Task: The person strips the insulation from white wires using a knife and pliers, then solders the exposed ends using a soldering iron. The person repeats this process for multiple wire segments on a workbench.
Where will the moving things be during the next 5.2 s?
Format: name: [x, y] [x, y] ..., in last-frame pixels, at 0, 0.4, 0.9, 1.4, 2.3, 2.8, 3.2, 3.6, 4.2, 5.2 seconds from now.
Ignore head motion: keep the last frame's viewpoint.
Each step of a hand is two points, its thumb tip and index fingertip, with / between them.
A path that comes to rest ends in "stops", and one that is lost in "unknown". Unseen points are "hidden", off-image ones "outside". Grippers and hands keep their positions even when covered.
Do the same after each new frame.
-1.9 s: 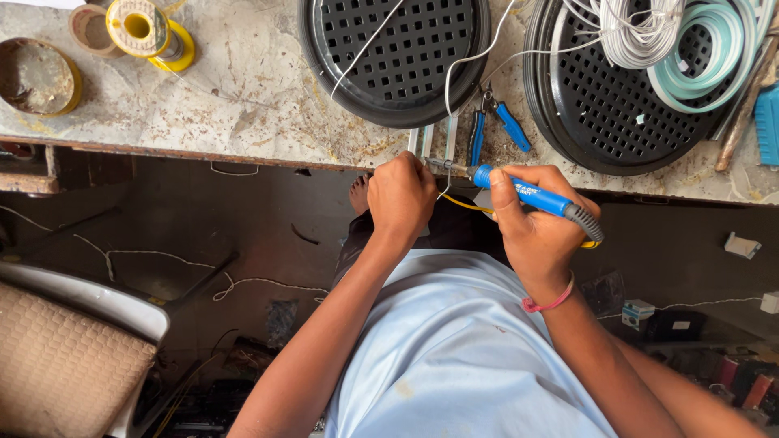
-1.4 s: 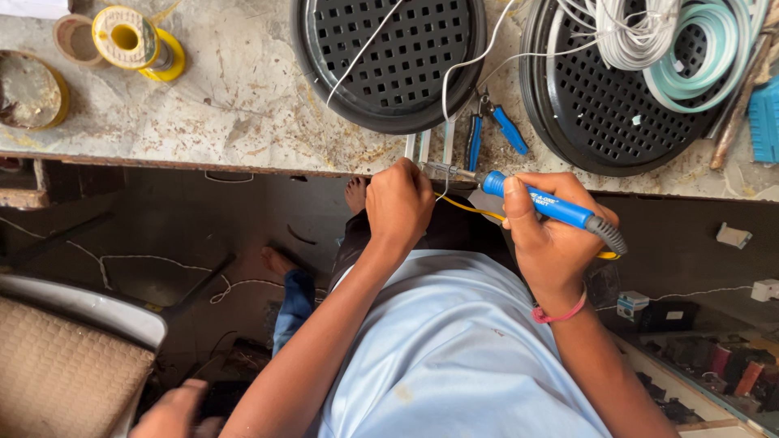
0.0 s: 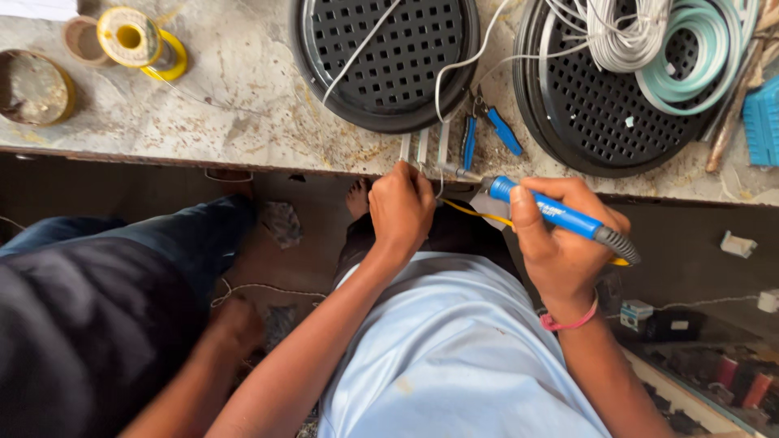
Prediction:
blue soldering iron: [540, 207] [516, 201] [515, 201] [517, 195] [550, 201] [545, 203] [519, 197] [517, 195] [512, 194] [549, 200]
right hand: [516, 187]/[528, 185] [490, 186]/[503, 182] [489, 185]/[501, 183] [490, 176]/[498, 180] [536, 183]/[545, 190] [526, 183]/[534, 187] [491, 179]/[502, 181] [488, 179]/[500, 181] [482, 180]/[495, 180] [533, 183]/[538, 184]

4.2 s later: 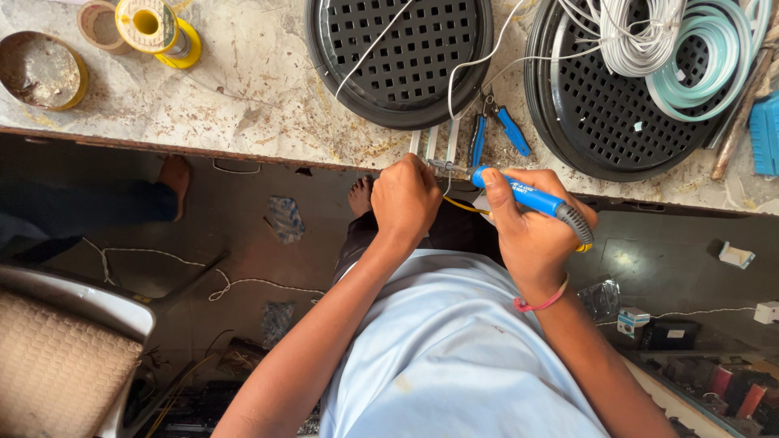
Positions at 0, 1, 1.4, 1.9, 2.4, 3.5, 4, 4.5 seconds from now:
blue soldering iron: [519, 191] [556, 198] [561, 198] [563, 198] [567, 199] [471, 179] [333, 186] [296, 177]
short white jumper wire: [447, 190] [447, 191] [445, 191] [447, 191] [447, 191] [442, 182] [461, 200] [461, 200]
left hand: [429, 168]/[420, 179] [429, 169]/[420, 177] [425, 173]/[422, 179] [425, 170]/[421, 175] [426, 171]/[421, 178] [424, 199]/[427, 195] [361, 244]/[359, 241] [349, 271]/[348, 268]
right hand: [489, 175]/[502, 176] [539, 180]/[545, 182] [545, 180]/[552, 183] [547, 181]/[553, 183] [550, 181]/[556, 183] [502, 179]/[465, 166] [340, 192]/[328, 185] [307, 177]/[292, 188]

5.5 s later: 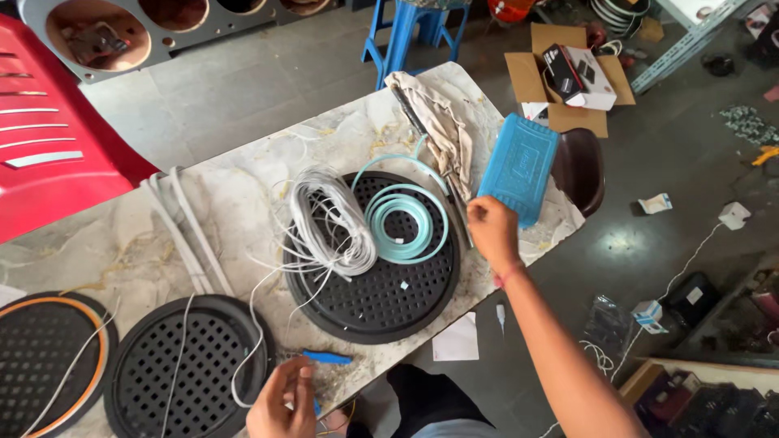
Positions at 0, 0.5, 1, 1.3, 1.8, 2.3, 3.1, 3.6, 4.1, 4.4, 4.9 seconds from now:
metal utility knife: [461, 219] [472, 219] [357, 407] [333, 425] [325, 428] stops
left hand: [308, 371]/[305, 364] [307, 362]/[308, 358] [275, 419]/[275, 405] [278, 403]/[283, 384] [284, 395]/[284, 388] stops
right hand: [467, 210]/[467, 210] [468, 216]/[469, 214] [359, 417]/[359, 410] outside/[313, 402] outside/[303, 407] outside/[301, 405] outside/[301, 408] outside/[299, 407] outside/[299, 410] outside/[299, 408] [321, 437]/[298, 408]

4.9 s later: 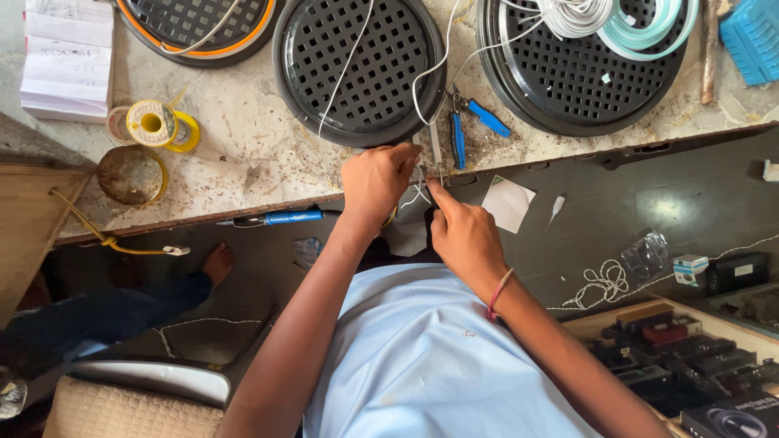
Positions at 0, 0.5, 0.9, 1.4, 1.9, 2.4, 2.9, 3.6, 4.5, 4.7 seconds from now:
metal utility knife: [436, 204] [439, 205] [440, 204] [438, 201] [438, 200] [437, 200] [434, 200] [435, 199] [457, 225] [451, 218]
left hand: [415, 158]/[417, 151] [414, 157]/[416, 150] [416, 157]/[416, 150] [414, 155]/[418, 148] [414, 156]/[416, 149] [413, 156]/[417, 149] [415, 154]/[416, 148] [415, 155]/[416, 147] [418, 197]/[412, 196] [421, 199]/[419, 194]
right hand: [439, 212]/[429, 177] [439, 213]/[430, 176] [441, 213]/[431, 175] [437, 211]/[431, 170] [438, 212]/[431, 172] [439, 210]/[430, 170] [436, 211]/[428, 172] [439, 211]/[428, 172] [452, 217]/[449, 188] [447, 212]/[448, 179]

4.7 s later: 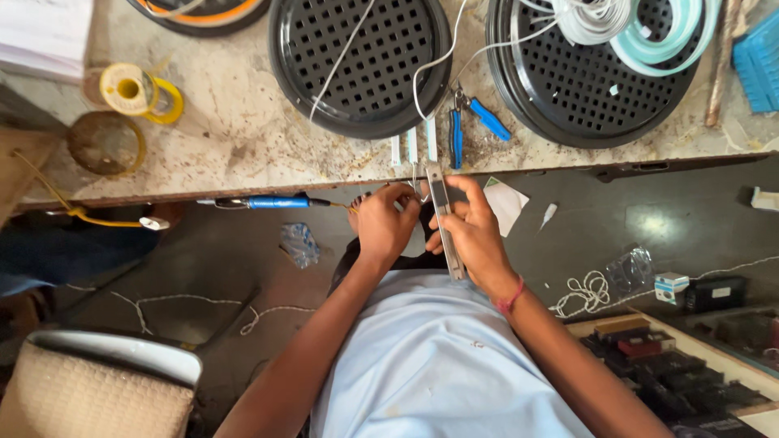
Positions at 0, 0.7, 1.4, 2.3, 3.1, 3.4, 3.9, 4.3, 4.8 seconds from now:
metal utility knife: [444, 221] [436, 211] [433, 211] [443, 219] [442, 220] [492, 214] [669, 144] [716, 106] outside
cut length of white wire: [342, 54] [342, 54] [342, 54] [342, 54] [342, 54] [342, 54] [342, 54] [442, 33] outside
short white jumper wire: [420, 195] [419, 193] [420, 192] [421, 193] [424, 192] [432, 196] [431, 217] stops
left hand: [414, 199]/[413, 194] [418, 195]/[412, 194] [416, 194]/[413, 188] [416, 196]/[414, 191] [418, 195]/[416, 191] [427, 200]/[422, 201] [424, 146]/[418, 145] [439, 52]/[415, 41] [638, 96]/[641, 96]
right hand: [441, 216]/[445, 181] [430, 206]/[435, 171] [427, 204]/[434, 169] [425, 204]/[426, 170] [431, 203]/[435, 168] [481, 193]/[497, 158] [658, 126]/[659, 111] [685, 107]/[705, 93] outside

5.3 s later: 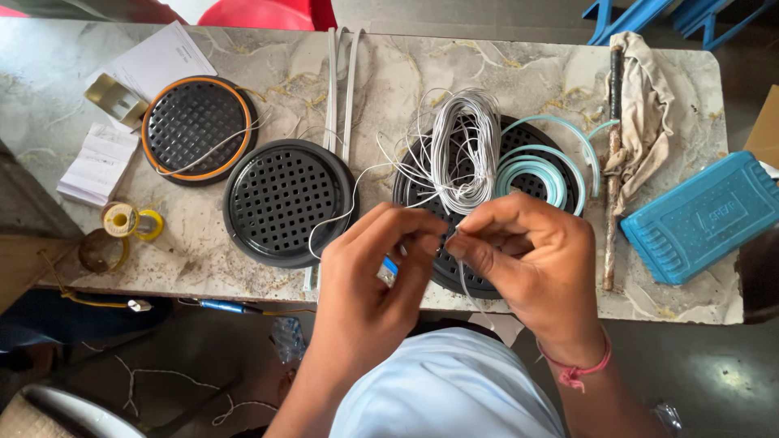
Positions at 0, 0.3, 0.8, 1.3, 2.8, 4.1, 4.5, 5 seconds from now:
cut length of white wire: [460, 262] [473, 259] [469, 259] [467, 241] [436, 242] [396, 211] [393, 216] [393, 216]
left hand: [428, 242]/[434, 229] [458, 237]/[456, 227] [456, 223]/[452, 210] [455, 217]/[453, 207] [417, 255]/[406, 247] [365, 255]/[368, 246] [362, 261]/[356, 248] [354, 242]/[349, 228]
right hand: [456, 245]/[467, 231] [467, 241]/[479, 226] [468, 226]/[474, 212] [473, 219]/[478, 201] [422, 243]/[441, 235] [395, 248]/[389, 238] [383, 257]/[380, 244] [389, 250]/[392, 240]

